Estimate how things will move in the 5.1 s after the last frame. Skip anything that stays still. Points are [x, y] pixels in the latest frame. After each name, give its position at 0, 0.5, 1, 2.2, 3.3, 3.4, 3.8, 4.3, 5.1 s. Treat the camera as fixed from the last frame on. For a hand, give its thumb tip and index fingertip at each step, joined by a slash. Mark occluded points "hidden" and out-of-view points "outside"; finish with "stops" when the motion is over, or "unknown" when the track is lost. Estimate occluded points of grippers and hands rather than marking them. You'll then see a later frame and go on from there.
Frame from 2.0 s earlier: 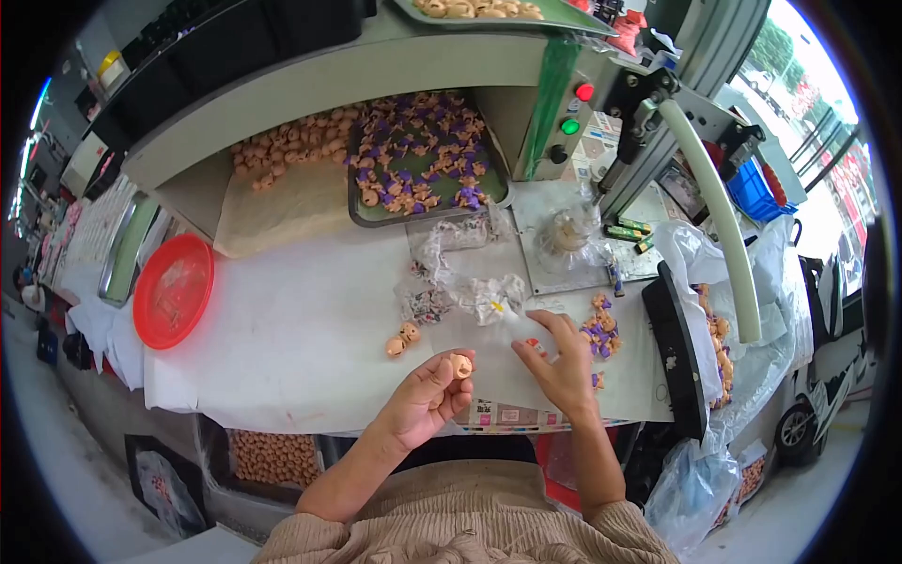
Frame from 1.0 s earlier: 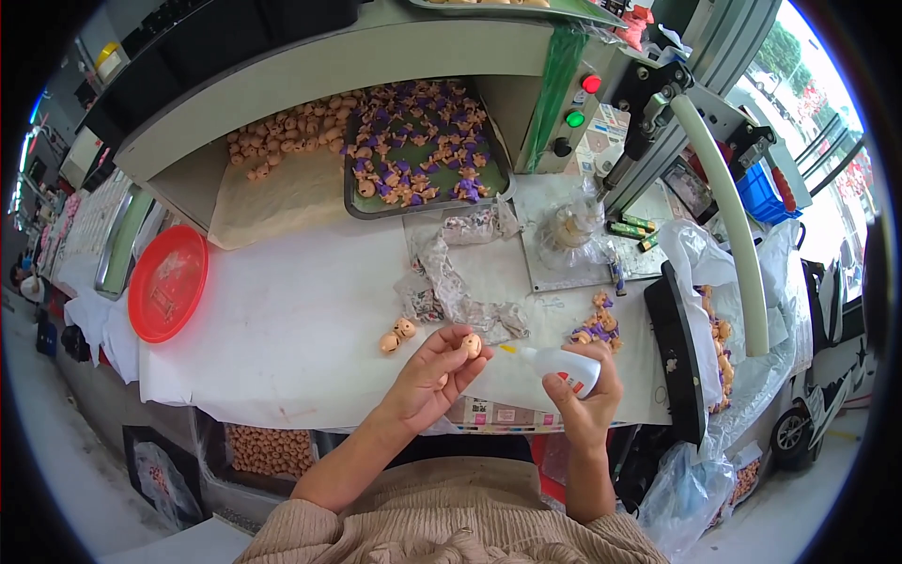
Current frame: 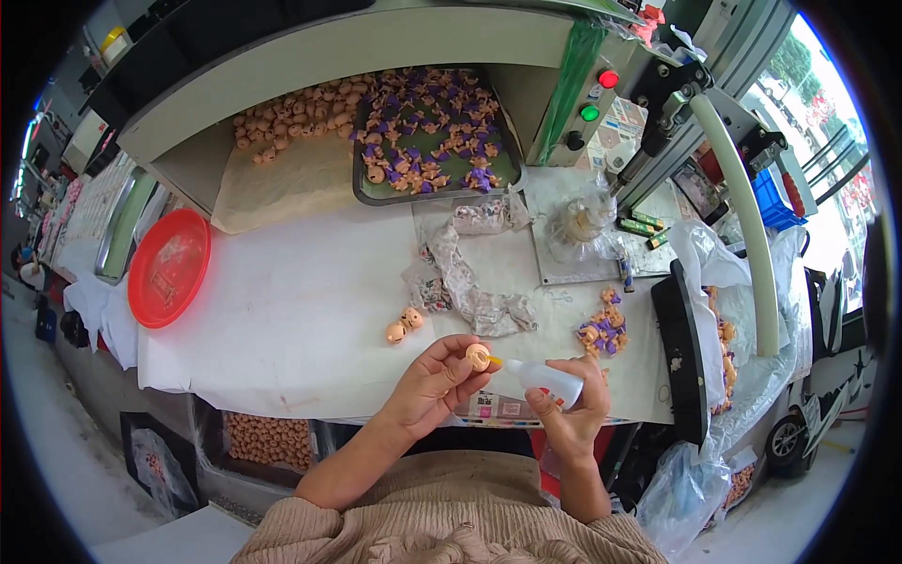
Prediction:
white glue bottle with yellow nozzle: [548, 382] [554, 395] [547, 399] [501, 334] [508, 304] stops
peach doll head: [478, 357] [474, 360] [476, 362] [445, 357] [476, 351] [478, 352] [480, 361] [478, 341] [453, 305]
purple doll body: hidden hidden hidden hidden [506, 354] [506, 355] [494, 366] [491, 333] [444, 286]
left hand: [466, 361]/[476, 340] [467, 365]/[475, 345] [467, 372]/[472, 346] [435, 372]/[436, 341] [469, 358]/[476, 332] [471, 362]/[478, 337] [480, 373]/[482, 351] [475, 350]/[483, 325] [444, 309]/[455, 287]
right hand: [526, 391]/[551, 367] [532, 401]/[560, 379] [526, 405]/[554, 382] [496, 340]/[521, 326] [504, 360]/[512, 346] [504, 362]/[511, 347] [506, 371]/[508, 358] [606, 254]/[611, 230] [575, 210]/[575, 192]

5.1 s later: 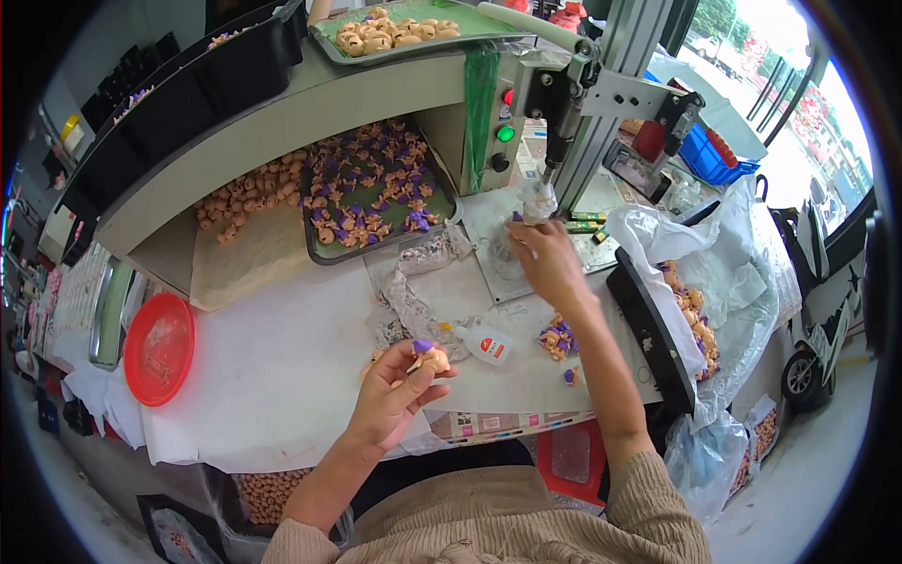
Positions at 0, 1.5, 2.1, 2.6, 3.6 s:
white glue bottle with yellow nozzle: [485, 343] [485, 343] [485, 343] [485, 343] [509, 358]
cream press lever: [528, 23] [497, 26] [591, 27] [620, 183] [651, 161]
peach doll head: [434, 361] [508, 238] [515, 234] [510, 238] hidden
purple doll body: [423, 347] [499, 231] [505, 226] hidden hidden
left hand: [427, 367]/[433, 346] [511, 236]/[502, 222] [512, 234]/[505, 219] [488, 238]/[482, 232] [450, 391]/[452, 370]
right hand: [523, 251]/[519, 235] [545, 95]/[544, 71] outside [618, 208]/[615, 173] [503, 370]/[523, 340]

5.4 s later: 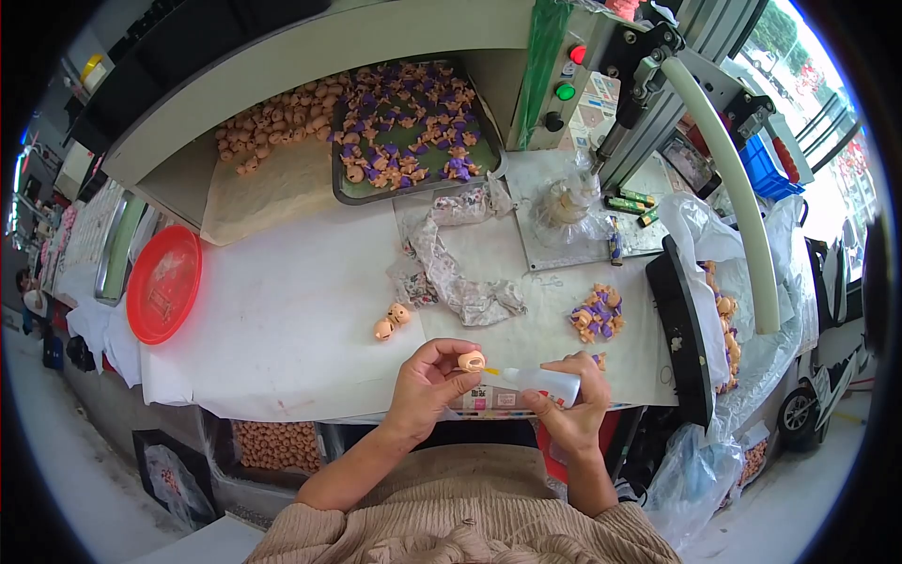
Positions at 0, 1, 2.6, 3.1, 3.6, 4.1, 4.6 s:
white glue bottle with yellow nozzle: [545, 386] [554, 382] [503, 313] stops
cream press lever: [733, 176] [733, 176] [733, 176] [733, 176] [733, 176] [675, 32] outside
peach doll head: [471, 362] [469, 363] [481, 374] [495, 395] [500, 395] [484, 388] [464, 384]
purple doll body: hidden hidden [538, 367] [508, 391] [519, 390] [498, 378] [475, 374]
left hand: [478, 379]/[471, 351] [476, 379]/[469, 351] [480, 386]/[483, 360] [494, 401]/[504, 377] [493, 396]/[502, 379] [480, 391]/[485, 376] [459, 390]/[465, 373]
right hand: [522, 392]/[546, 372] [534, 387]/[555, 373] [539, 373]/[538, 354] [522, 401]/[517, 390] [529, 386]/[524, 367] outside [584, 215]/[589, 195]

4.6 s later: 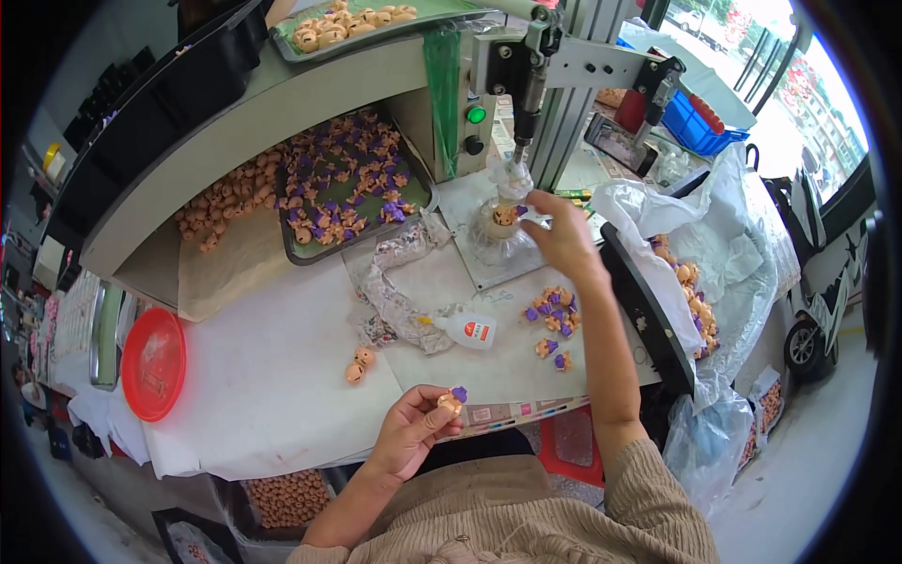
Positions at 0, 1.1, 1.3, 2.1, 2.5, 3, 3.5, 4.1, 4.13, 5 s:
cream press lever: [510, 6] hidden hidden hidden hidden hidden hidden hidden hidden [654, 164]
peach doll head: [505, 214] [479, 325] [478, 334] [489, 340] [493, 335] [529, 326] [559, 325] [563, 331] [565, 331] [565, 344]
peach doll head: [450, 405] [422, 403] [422, 403] [414, 395] [410, 385] [453, 272] [495, 229] [507, 229] [508, 229] hidden
purple doll body: [519, 211] [496, 323] [493, 331] [499, 338] [501, 334] [530, 327] [555, 329] [559, 334] [560, 335] [560, 346]
purple doll body: [458, 393] [431, 391] [430, 391] [421, 381] [415, 372] [449, 256] [483, 224] [502, 223] [503, 222] hidden
left hand: [446, 411]/[448, 395] [418, 409]/[418, 392] [416, 408]/[416, 391] [408, 399]/[410, 381] [402, 392]/[403, 372] [460, 275]/[456, 260] [501, 235]/[491, 225] [506, 235]/[496, 220] [503, 234]/[493, 218] [790, 85]/[706, 53]
right hand: [530, 220]/[530, 199] [493, 329]/[481, 308] [490, 337]/[478, 320] [492, 347]/[483, 330] [497, 344]/[487, 325] [524, 336]/[515, 319] [552, 334]/[540, 323] [558, 342]/[543, 326] [559, 343]/[546, 327] [559, 353]/[545, 339]

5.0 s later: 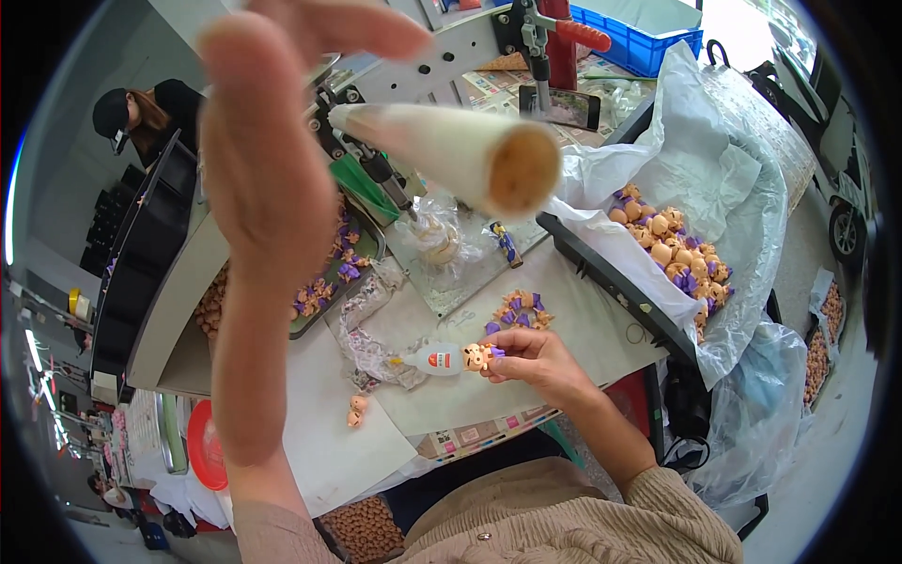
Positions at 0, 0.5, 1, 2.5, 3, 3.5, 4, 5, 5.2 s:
cream press lever: [448, 148] [535, 134] stops
peach doll head: [476, 358] [468, 378] [425, 450] [432, 487] [423, 484] [416, 489] [416, 494] [408, 499] [405, 499]
purple doll body: [496, 352] [485, 373] [441, 443] [443, 478] [437, 477] [430, 479] [431, 483] [411, 484] [407, 483]
left hand: [220, 17]/outside [462, 357]/[450, 285] [424, 459]/[423, 435] [433, 493]/[432, 473] [422, 491]/[424, 471] [421, 500]/[411, 481] [421, 504]/[411, 487] [420, 509]/[397, 499] [418, 509]/[393, 500]
right hand: [493, 361]/[482, 348] [479, 381]/[468, 366] [441, 450]/[432, 440] [441, 484]/[437, 477] [438, 483]/[431, 477] [435, 487]/[424, 471] [435, 492]/[422, 473] [426, 491]/[417, 485] [423, 491]/[414, 485]

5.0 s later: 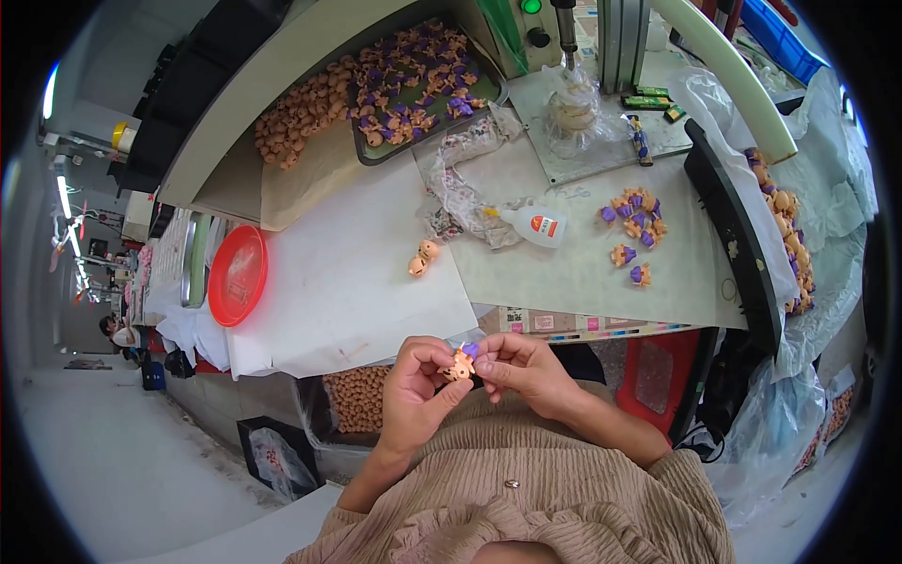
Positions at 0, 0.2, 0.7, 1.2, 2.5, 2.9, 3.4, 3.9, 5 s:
peach doll head: [459, 368] [458, 367] [444, 348] [410, 329] [350, 313] [355, 306] [363, 307] [362, 311] [375, 368]
purple doll body: [469, 351] [466, 348] [457, 337] [426, 316] [355, 298] [359, 290] [366, 289] [365, 293] [386, 346]
left hand: [471, 385]/[450, 364] [470, 383]/[446, 364] [449, 363]/[429, 342] [412, 345]/[398, 322] [359, 326]/[344, 305] [366, 321]/[346, 295] [376, 322]/[358, 297] [378, 323]/[354, 301] [382, 381]/[377, 350]
right hand: [483, 365]/[472, 356] [481, 364]/[470, 354] [465, 352]/[458, 341] [428, 332]/[426, 331] [364, 311]/[367, 302] [368, 299]/[372, 297] [378, 298]/[379, 299] [377, 302]/[378, 303] [390, 361]/[391, 346]

